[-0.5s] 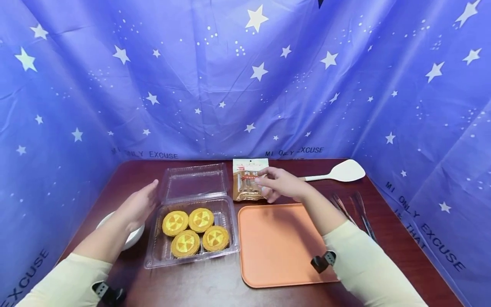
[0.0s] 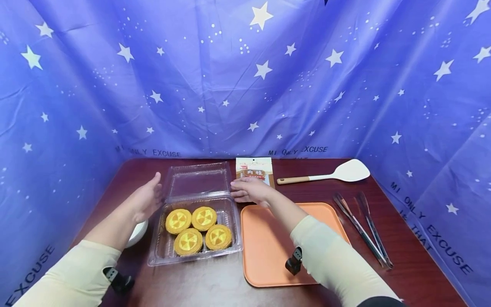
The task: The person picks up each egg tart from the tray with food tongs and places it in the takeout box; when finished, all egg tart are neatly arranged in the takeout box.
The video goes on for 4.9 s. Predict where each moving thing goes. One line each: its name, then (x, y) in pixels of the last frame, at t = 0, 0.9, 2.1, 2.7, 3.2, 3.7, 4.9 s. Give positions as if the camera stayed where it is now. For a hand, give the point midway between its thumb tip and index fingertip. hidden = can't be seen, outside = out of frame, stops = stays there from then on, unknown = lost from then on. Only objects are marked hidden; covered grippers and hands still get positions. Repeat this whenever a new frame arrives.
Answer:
clear plastic takeout box with hinged lid: (196, 217) (197, 207) (196, 220) (196, 226) stops
left hand: (161, 179) (152, 176) (158, 193) (159, 204) (162, 207) (161, 208) (142, 259)
right hand: (235, 184) (238, 177) (240, 187) (239, 197) (242, 213) (240, 231) (242, 235)

